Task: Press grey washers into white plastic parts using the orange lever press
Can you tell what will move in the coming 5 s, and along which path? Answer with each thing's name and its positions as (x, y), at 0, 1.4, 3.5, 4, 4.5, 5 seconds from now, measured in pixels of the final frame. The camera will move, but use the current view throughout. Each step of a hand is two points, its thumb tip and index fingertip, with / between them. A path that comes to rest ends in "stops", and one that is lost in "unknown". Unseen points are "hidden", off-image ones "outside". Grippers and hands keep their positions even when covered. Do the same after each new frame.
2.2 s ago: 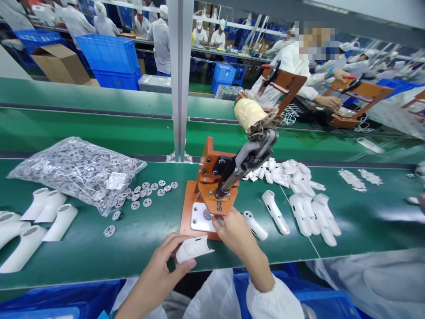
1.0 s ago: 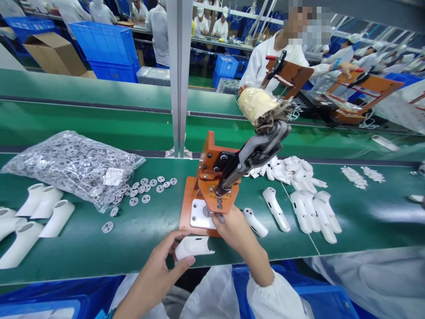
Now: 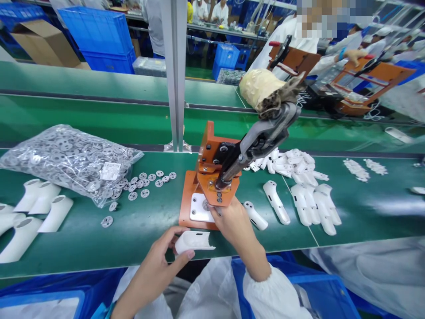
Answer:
short white plastic shell: (195, 241) (212, 213) (204, 208) (208, 215) (228, 214) (249, 213)
left hand: (191, 246)/(189, 233) (206, 224)/(206, 199) (208, 220)/(202, 193) (203, 216)/(209, 197) (69, 234)/(67, 221) (5, 251)/(1, 246)
right hand: (213, 203)/(210, 199) (216, 214)/(217, 214) unknown

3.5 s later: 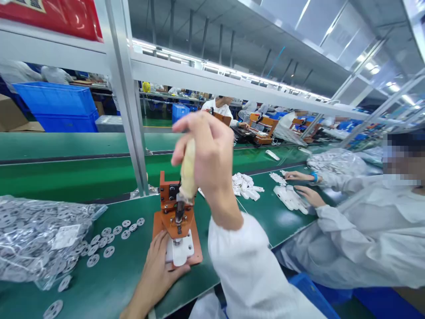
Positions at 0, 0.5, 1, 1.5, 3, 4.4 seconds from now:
press lever with tape-wrapped handle: (189, 168) (181, 161) stops
short white plastic shell: (179, 251) (181, 257) (198, 248) (215, 238) stops
short white plastic shell: outside outside outside outside (168, 289) (183, 251)
grey round washer: (53, 309) (53, 309) (53, 309) (53, 309) (178, 244) hidden
left hand: (181, 260)/(173, 233) (176, 258)/(179, 235) outside outside (182, 306)/(164, 259) (192, 259)/(177, 234)
right hand: (182, 122)/(172, 142) (183, 266)/(172, 253) unknown

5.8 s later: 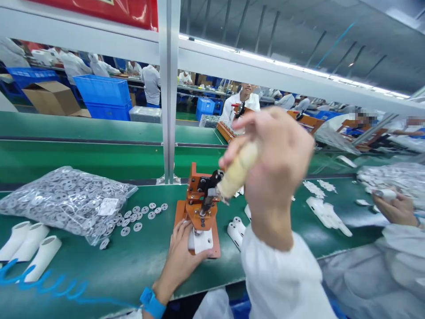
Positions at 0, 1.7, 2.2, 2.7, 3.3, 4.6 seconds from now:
press lever with tape-wrapped handle: (238, 170) (219, 153) (219, 153) (219, 153) (219, 153) (216, 150)
short white plastic shell: (201, 240) (232, 240) stops
short white plastic shell: (42, 259) (7, 284) outside (125, 269) (172, 268) (202, 240)
grey round washer: (104, 244) (104, 244) (103, 247) (198, 244) (207, 240) hidden
left hand: (207, 252)/(195, 224) (34, 277)/(30, 273) (36, 308)/(38, 300) (133, 276)/(131, 266) (167, 259)/(166, 246) (204, 245)/(194, 225)

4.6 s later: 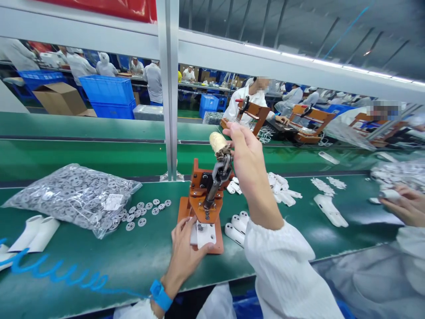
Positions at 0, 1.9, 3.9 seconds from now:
press lever with tape-wrapped handle: (219, 144) (244, 167) (223, 147)
short white plastic shell: (205, 235) (206, 237) (239, 244)
left hand: (207, 240)/(197, 220) (213, 247)/(199, 220) (130, 217)/(133, 220)
right hand: (232, 122)/(222, 125) (246, 110)/(230, 162) unknown

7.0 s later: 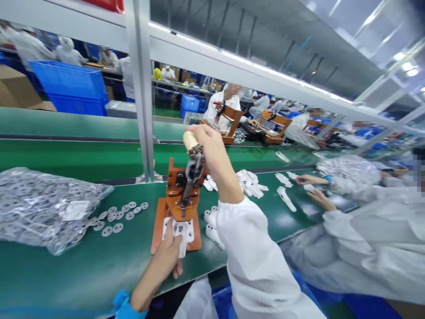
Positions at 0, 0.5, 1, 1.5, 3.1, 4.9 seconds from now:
press lever with tape-wrapped handle: (192, 143) (191, 142) (197, 141) (198, 141) (179, 216) (196, 143)
long white plastic handle: (237, 212) (237, 212) (237, 212) (237, 212) (237, 212) (286, 204)
left hand: (182, 232)/(172, 217) (193, 241)/(182, 224) (188, 241)/(179, 229) (193, 244)/(184, 220) unknown
right hand: (191, 124)/(186, 132) (182, 126)/(189, 124) (179, 108)/(189, 104) (179, 103)/(183, 104) (155, 203)/(169, 216) (272, 200)/(272, 196)

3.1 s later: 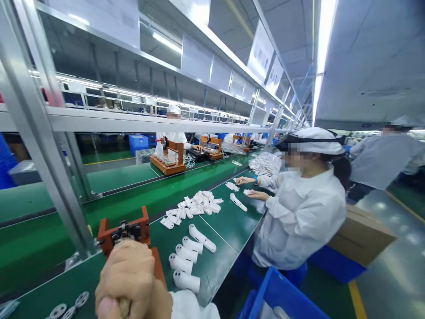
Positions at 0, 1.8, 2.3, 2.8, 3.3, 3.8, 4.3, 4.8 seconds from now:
press lever with tape-wrapped handle: (123, 297) (124, 204) stops
long white plastic handle: (203, 237) (240, 212) stops
small white plastic cover plate: (167, 223) (167, 223) (168, 223) (191, 237) (188, 314) outside outside (184, 317)
right hand: (83, 300)/(106, 308) (229, 214)/(228, 211) (166, 229)/(167, 223) (190, 237)/(183, 237) outside outside outside outside

